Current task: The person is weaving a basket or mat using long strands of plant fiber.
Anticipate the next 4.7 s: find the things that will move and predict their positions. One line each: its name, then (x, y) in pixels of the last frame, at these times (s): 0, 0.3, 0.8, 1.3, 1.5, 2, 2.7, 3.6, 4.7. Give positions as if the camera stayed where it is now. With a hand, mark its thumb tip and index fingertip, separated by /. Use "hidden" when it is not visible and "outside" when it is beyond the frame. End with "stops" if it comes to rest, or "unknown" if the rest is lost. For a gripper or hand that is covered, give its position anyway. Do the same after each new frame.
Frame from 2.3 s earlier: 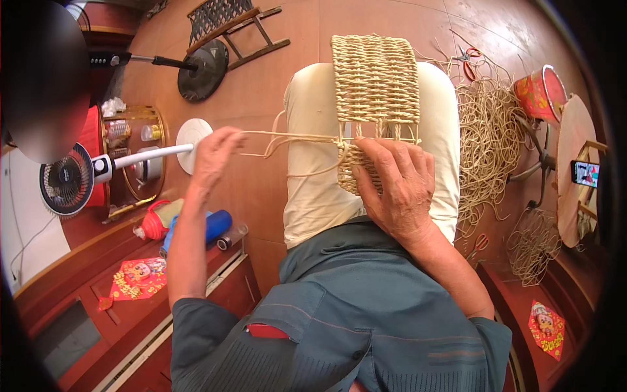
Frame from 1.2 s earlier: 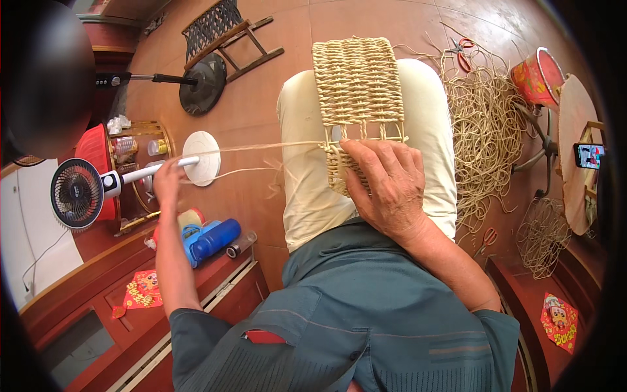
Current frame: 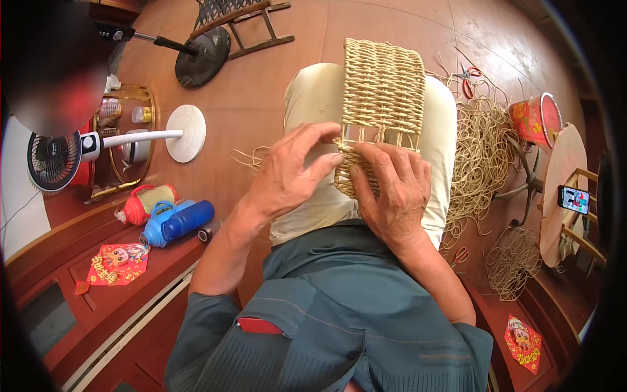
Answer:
woven straw basket: (380, 114) (380, 114) (380, 113) (380, 115) (375, 114) (378, 117) (380, 122) (378, 111) (366, 101)
long plant fiber strand: (338, 144) (339, 144) (338, 144) (337, 145) (331, 145) (340, 139) (381, 163) (343, 135) hidden
left hand: (335, 153)/(336, 130) (330, 146)/(331, 141) (330, 147)/(331, 146) (327, 145)/(326, 147) (321, 141)/(319, 143) (333, 145)/(318, 152) (335, 155)/(340, 144) (326, 171)/(339, 146) (332, 140)/(338, 135)
right hand: (359, 169)/(360, 144) (358, 167)/(358, 150) (357, 169)/(351, 151) (357, 170)/(345, 152) (354, 171)/(342, 154) (352, 165)/(349, 141) (386, 149)/(391, 147) (351, 113)/(365, 114) (338, 153)/(348, 119)

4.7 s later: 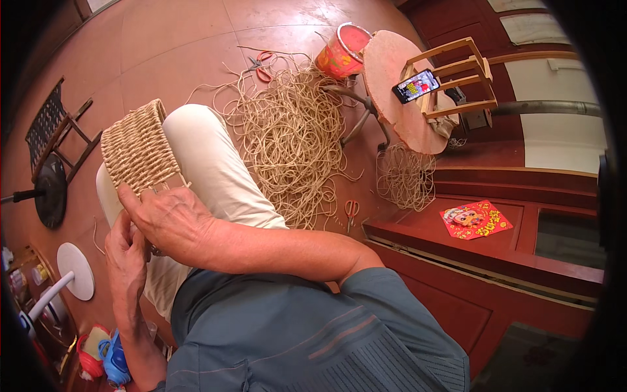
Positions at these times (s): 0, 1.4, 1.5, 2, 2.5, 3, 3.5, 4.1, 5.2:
woven straw basket: (145, 169) (146, 170) (146, 169) (158, 180) (155, 178) (152, 181) (155, 183) (153, 182) (152, 173)
long plant fiber strand: hidden (131, 213) (131, 213) (147, 203) (149, 205) (139, 207) (200, 157) (211, 169) (203, 135)
left hand: (141, 218)/(146, 210) (136, 216)/(146, 213) (135, 217)/(143, 212) (143, 212)/(155, 202) (146, 218)/(149, 219) (131, 221)/(134, 210) (164, 216)/(164, 206) (167, 195)/(164, 192) (173, 214)/(171, 194)
right hand: (150, 225)/(135, 197) (136, 207)/(137, 176) (134, 208)/(136, 177) (165, 201)/(162, 190) (168, 209)/(160, 199) (160, 209)/(163, 194) (252, 127)/(250, 118) (239, 160)/(234, 155) (177, 182)/(176, 184)

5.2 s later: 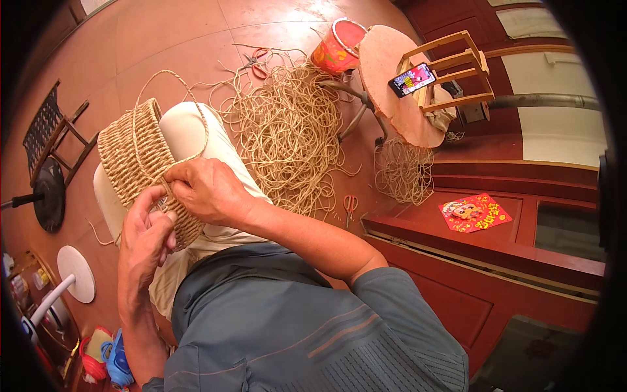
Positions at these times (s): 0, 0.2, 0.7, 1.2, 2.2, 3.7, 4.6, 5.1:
woven straw basket: (149, 171) (150, 172) (140, 181) (160, 180) stops
long plant fiber strand: (199, 132) (201, 133) (183, 145) (187, 157) (183, 162) (133, 214) (205, 175) (217, 163)
left hand: (171, 212)/(169, 192) (172, 217)/(167, 191) (159, 217)/(155, 194) (170, 215)/(171, 189) (157, 222)/(154, 208) (132, 226)/(128, 224) stops
right hand: (174, 181)/(173, 182) (175, 181)/(173, 181) (170, 189)/(175, 187) (197, 184)/(193, 180) (185, 184)/(189, 187) (202, 174)/(196, 167) (267, 152)/(261, 139) (308, 123)/(307, 119)

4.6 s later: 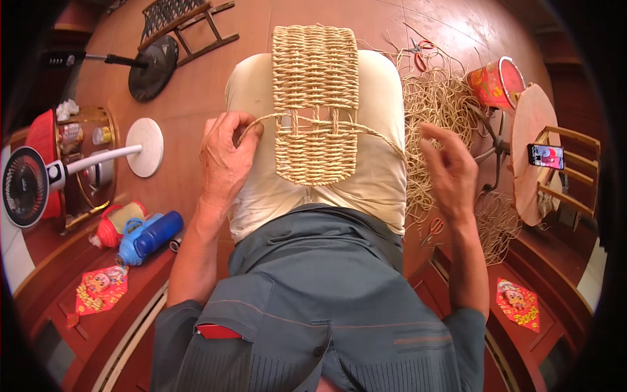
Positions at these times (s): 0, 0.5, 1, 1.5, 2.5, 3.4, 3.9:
long plant fiber strand: (362, 128) (376, 125) (387, 134) (376, 126) (366, 121) (377, 120) (377, 123)
left hand: (258, 128)/(253, 124) (259, 131)/(257, 126) (260, 127)/(259, 125) (271, 124)/(272, 126) (261, 122)/(261, 120) (352, 131)/(350, 125) (348, 129)/(348, 120)
right hand: (427, 145)/(427, 130) (460, 140)/(461, 136) (492, 189)/(494, 188) (363, 143)/(355, 130) (362, 130)/(372, 125) (360, 125)/(369, 132) (366, 126)/(372, 129)

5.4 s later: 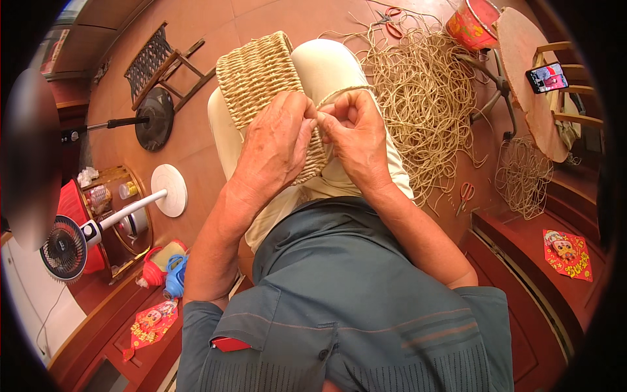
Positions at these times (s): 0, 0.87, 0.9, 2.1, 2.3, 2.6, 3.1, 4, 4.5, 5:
woven straw basket: (271, 104) (273, 106) (274, 107) (280, 107) (278, 105) (286, 104) (272, 102) stops
long plant fiber strand: (338, 93) (329, 85) (329, 85) (341, 96) (340, 93) (354, 97) (345, 88) (356, 116) (375, 91) (384, 142)
left hand: (310, 120)/(307, 113) (304, 120)/(303, 112) (301, 121)/(301, 112) (304, 130)/(299, 127) (303, 130)/(298, 126) (308, 134)/(306, 125) (295, 133)/(292, 125) (248, 135)/(247, 107) (90, 211)/(94, 205) (119, 258)/(118, 259)
right hand: (320, 113)/(335, 108) (323, 130)/(323, 90) (323, 130)/(322, 90) (326, 132)/(315, 86) (321, 128)/(304, 85) (312, 129)/(291, 98) (306, 130)/(309, 115) (280, 150)/(277, 101) (524, 59)/(510, 47) (530, 57)/(527, 55)

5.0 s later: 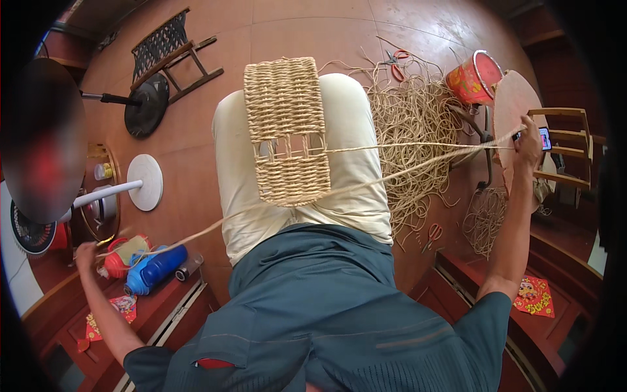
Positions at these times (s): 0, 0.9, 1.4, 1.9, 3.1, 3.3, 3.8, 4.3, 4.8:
long plant fiber strand: (377, 180) (360, 131) (360, 141) (351, 141) (344, 119) (345, 114) (355, 119) (347, 116) (350, 116)
left hand: (85, 243)/(83, 243) (252, 165)/(252, 165) (252, 166)/(255, 165) (253, 170)/(257, 169) (251, 158)/(249, 147) (297, 155)/(305, 128) (309, 158)/(335, 123) (298, 147)/(323, 113) (297, 154)/(300, 148)
right hand: (521, 119)/(518, 116) (332, 142)/(333, 149) (334, 142)/(335, 131) (328, 144)/(341, 141) (329, 144)/(323, 139) (329, 143)/(321, 141) (321, 153)/(314, 149) (308, 149)/(305, 142) (309, 149)/(304, 134)

